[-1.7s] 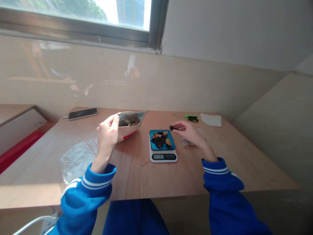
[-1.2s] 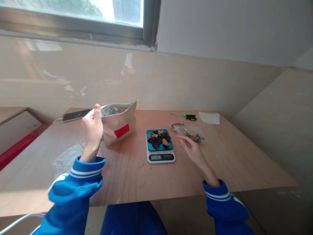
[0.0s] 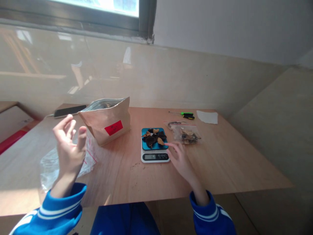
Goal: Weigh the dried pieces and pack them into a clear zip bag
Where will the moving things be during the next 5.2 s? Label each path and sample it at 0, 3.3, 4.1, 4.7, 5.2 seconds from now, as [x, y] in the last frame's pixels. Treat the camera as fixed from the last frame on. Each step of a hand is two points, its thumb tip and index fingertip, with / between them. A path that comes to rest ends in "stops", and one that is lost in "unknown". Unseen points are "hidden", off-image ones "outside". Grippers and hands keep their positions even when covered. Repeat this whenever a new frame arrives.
clear zip bag with red seal: [61, 163] hidden [110, 164] [110, 157] [125, 163]
right hand: [169, 150]/[165, 145] [185, 167]/[180, 163] [132, 172]/[124, 175] [127, 174]/[126, 165] [140, 165]/[146, 155]

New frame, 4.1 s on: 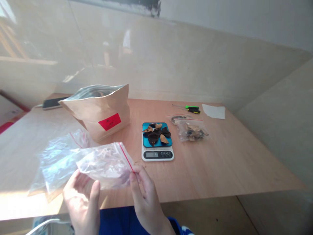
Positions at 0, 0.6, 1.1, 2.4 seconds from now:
clear zip bag with red seal: [105, 164] [106, 157] [123, 163] [112, 164]
left hand: [96, 183]/[95, 172] [118, 192]/[116, 176] unknown
right hand: [131, 175]/[122, 179] [126, 178]/[124, 168] [141, 166]/[148, 154] [155, 139]/[156, 130]

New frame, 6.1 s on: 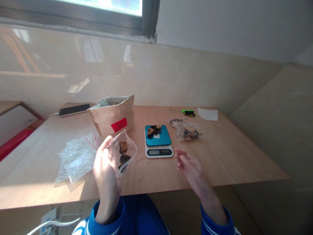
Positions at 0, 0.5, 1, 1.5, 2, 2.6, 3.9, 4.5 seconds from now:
clear zip bag with red seal: [122, 154] [122, 157] [123, 158] [125, 156] [131, 148] [132, 147] [153, 163] [157, 166]
bunch of dark and tan dried peel pieces: [124, 153] [123, 156] [123, 158] [125, 156] [131, 151] [130, 153] [147, 170] [151, 174]
bunch of curled tan and brown dried peel pieces: [154, 131] [154, 131] [154, 131] [156, 133] [155, 128] [132, 146] [153, 165] [160, 173]
left hand: [107, 146]/[109, 138] [107, 148]/[108, 140] [106, 149]/[109, 141] [112, 147]/[113, 139] [121, 139]/[121, 133] [120, 137]/[120, 131] [131, 148]/[131, 151] [138, 157]/[139, 160]
right hand: [183, 157]/[175, 153] [167, 161]/[159, 156] [190, 162]/[183, 161] [154, 136]/[151, 128] [157, 131]/[148, 124] [139, 140]/[129, 124] [182, 152]/[178, 151] [182, 156]/[174, 157]

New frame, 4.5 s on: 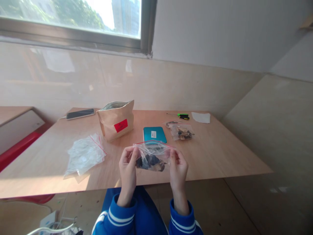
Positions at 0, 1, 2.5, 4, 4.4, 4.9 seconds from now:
clear zip bag with red seal: [153, 157] [154, 160] [155, 161] [155, 163] [150, 167] [152, 169]
bunch of dark and tan dried peel pieces: [148, 163] [146, 166] [148, 165] [147, 171] [143, 172] [144, 173]
bunch of curled tan and brown dried peel pieces: [155, 163] [158, 167] [160, 167] [160, 173] [156, 175] [157, 177]
left hand: [137, 148]/[137, 152] [133, 148]/[134, 149] [133, 149]/[135, 153] [139, 154]/[138, 151] [135, 156]/[134, 157] [134, 159]/[134, 159]
right hand: [173, 149]/[168, 151] [180, 154]/[171, 153] [182, 153]/[179, 152] [180, 150]/[173, 149] [175, 156]/[171, 154] [177, 159]/[173, 156]

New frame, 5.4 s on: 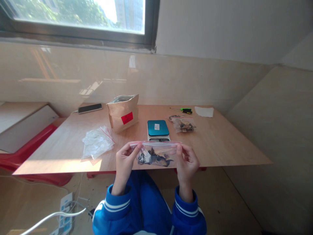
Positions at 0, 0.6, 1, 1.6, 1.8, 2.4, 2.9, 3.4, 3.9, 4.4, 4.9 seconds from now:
bunch of curled tan and brown dried peel pieces: [160, 159] [157, 156] [161, 156] [157, 159] [158, 158] [157, 157] [158, 158] [156, 158] [156, 158] [154, 160] [159, 161]
left hand: [141, 145]/[141, 144] [140, 144]/[139, 144] [144, 148]/[145, 145] [141, 147]/[142, 147] [144, 149]/[145, 147] [144, 147]/[144, 147] [149, 150]/[149, 148] [149, 149]/[150, 149] [150, 150]/[149, 146] [151, 151]/[150, 154] [142, 144]/[146, 154]
right hand: [178, 147]/[176, 147] [170, 143]/[166, 142] [173, 144]/[168, 145] [165, 146]/[163, 142] [165, 146]/[163, 145] [163, 148]/[161, 146] [162, 147]/[161, 148] [158, 149]/[157, 148] [156, 149]/[156, 148] [154, 150]/[154, 153] unknown

